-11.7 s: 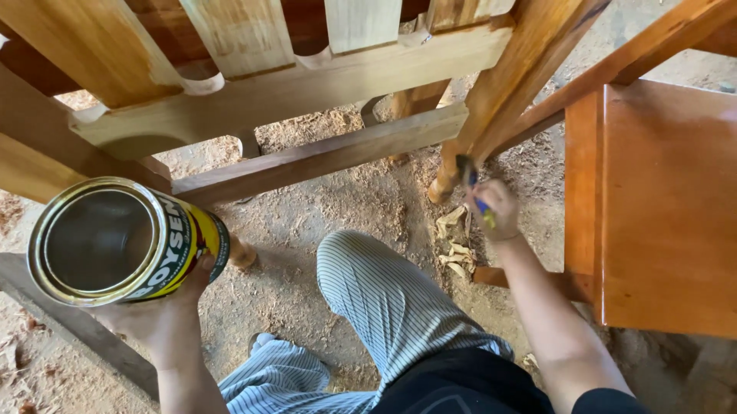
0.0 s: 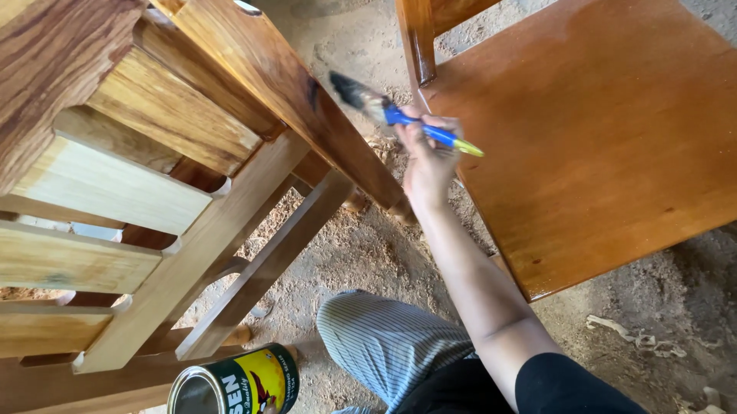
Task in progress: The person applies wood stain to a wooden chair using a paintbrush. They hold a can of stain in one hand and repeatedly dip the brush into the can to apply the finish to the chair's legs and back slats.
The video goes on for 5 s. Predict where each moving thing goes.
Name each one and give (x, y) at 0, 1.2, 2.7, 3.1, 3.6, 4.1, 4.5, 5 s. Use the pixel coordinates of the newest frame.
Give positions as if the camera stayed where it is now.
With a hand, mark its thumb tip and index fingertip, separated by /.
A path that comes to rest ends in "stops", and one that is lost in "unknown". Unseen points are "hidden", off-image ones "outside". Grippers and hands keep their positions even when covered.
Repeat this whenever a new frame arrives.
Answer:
open green and yellow stain can: hidden (205, 413) outside (158, 412) outside outside outside outside
paintbrush with blue and yellow handle: (401, 116) (319, 153) outside outside outside (133, 385) (163, 336) (309, 198)
right hand: (416, 129)/(425, 124) (325, 164)/(352, 152) outside outside outside (143, 390)/(145, 385) (175, 337)/(178, 337) (310, 208)/(310, 210)

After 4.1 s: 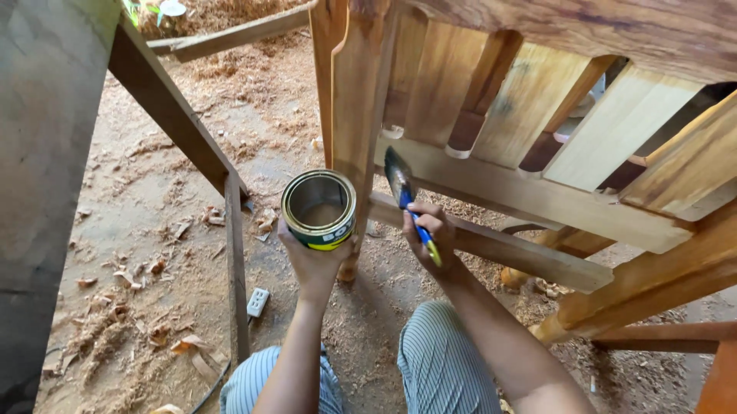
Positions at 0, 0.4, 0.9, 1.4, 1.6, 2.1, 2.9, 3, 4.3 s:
paintbrush with blue and yellow handle: (411, 207) (452, 209) (641, 284) (493, 233) (423, 224) (399, 201) (404, 191) (400, 199) (669, 301)
left hand: (354, 237)/(288, 211) (360, 240)/(297, 206) (366, 238)/(307, 207) (354, 235)/(288, 211) (347, 232)/(281, 211) (347, 237)/(282, 213) (347, 240)/(280, 212) (347, 239)/(280, 213) (360, 238)/(298, 209)
right hand: (404, 215)/(420, 219) (450, 218)/(463, 224) (621, 284)/(635, 291) (476, 242)/(483, 241) (416, 239)/(421, 237) (396, 214)/(401, 214) (402, 201)/(411, 197) (395, 207)/(401, 204) (648, 301)/(655, 306)

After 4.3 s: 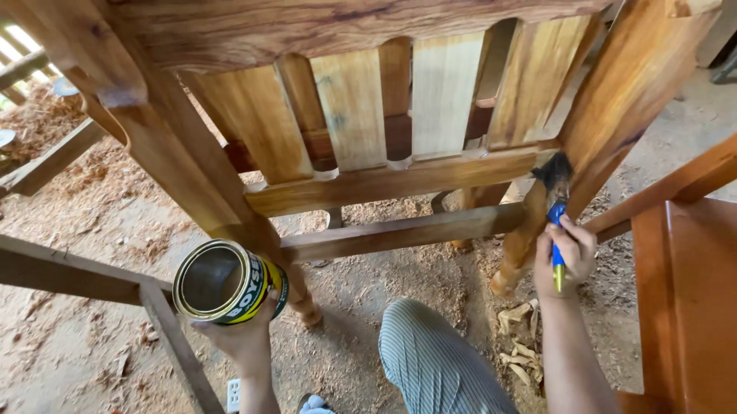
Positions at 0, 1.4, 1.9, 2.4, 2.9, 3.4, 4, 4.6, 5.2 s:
open green and yellow stain can: (228, 284) (237, 279) (227, 289) (202, 301) (192, 307) (196, 302) (201, 301) (237, 288) (255, 292)
paintbrush with blue and yellow handle: (557, 219) (532, 208) (503, 214) (322, 242) (291, 244) (307, 241) (317, 249) (478, 225) (277, 255)
left hand: (274, 290)/(196, 296) (283, 289)/(205, 288) (274, 294)/(198, 289) (252, 303)/(163, 317) (244, 308)/(164, 312) (250, 305)/(175, 305) (252, 303)/(178, 303) (283, 301)/(194, 296) (286, 307)/(207, 298)
right hand: (544, 225)/(548, 229) (514, 215)/(515, 220) (490, 216)/(494, 224) (311, 263)/(315, 261) (291, 263)/(294, 262) (313, 258)/(316, 258) (313, 269)/(316, 270) (462, 227)/(464, 235) (270, 268)/(263, 263)

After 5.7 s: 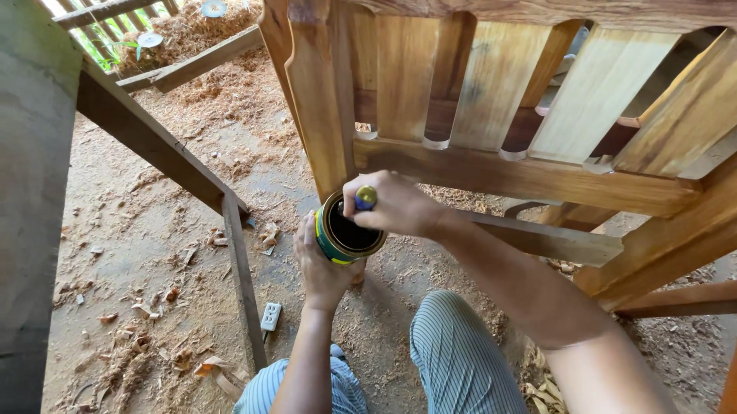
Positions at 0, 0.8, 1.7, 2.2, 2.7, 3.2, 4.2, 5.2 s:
open green and yellow stain can: (349, 228) (340, 224) (306, 219) (292, 221) (302, 219) (306, 215) (307, 217) (310, 212)
paintbrush with blue and yellow handle: (365, 201) (349, 206) (618, 253) (405, 208) (396, 218) (550, 228) (502, 220) (447, 186)
left hand: (366, 250)/(311, 217) (359, 245)/(301, 216) (350, 239)/(278, 215) (339, 236)/(285, 214) (348, 236)/(276, 218) (349, 236)/(291, 211) (350, 234)/(283, 210) (349, 235)/(265, 212)
right hand: (354, 223)/(350, 215) (361, 223)/(357, 220) (599, 252)/(600, 258) (389, 223)/(392, 230) (387, 231)/(393, 235) (538, 242)/(548, 239) (488, 226)/(494, 220) (454, 192)/(442, 198)

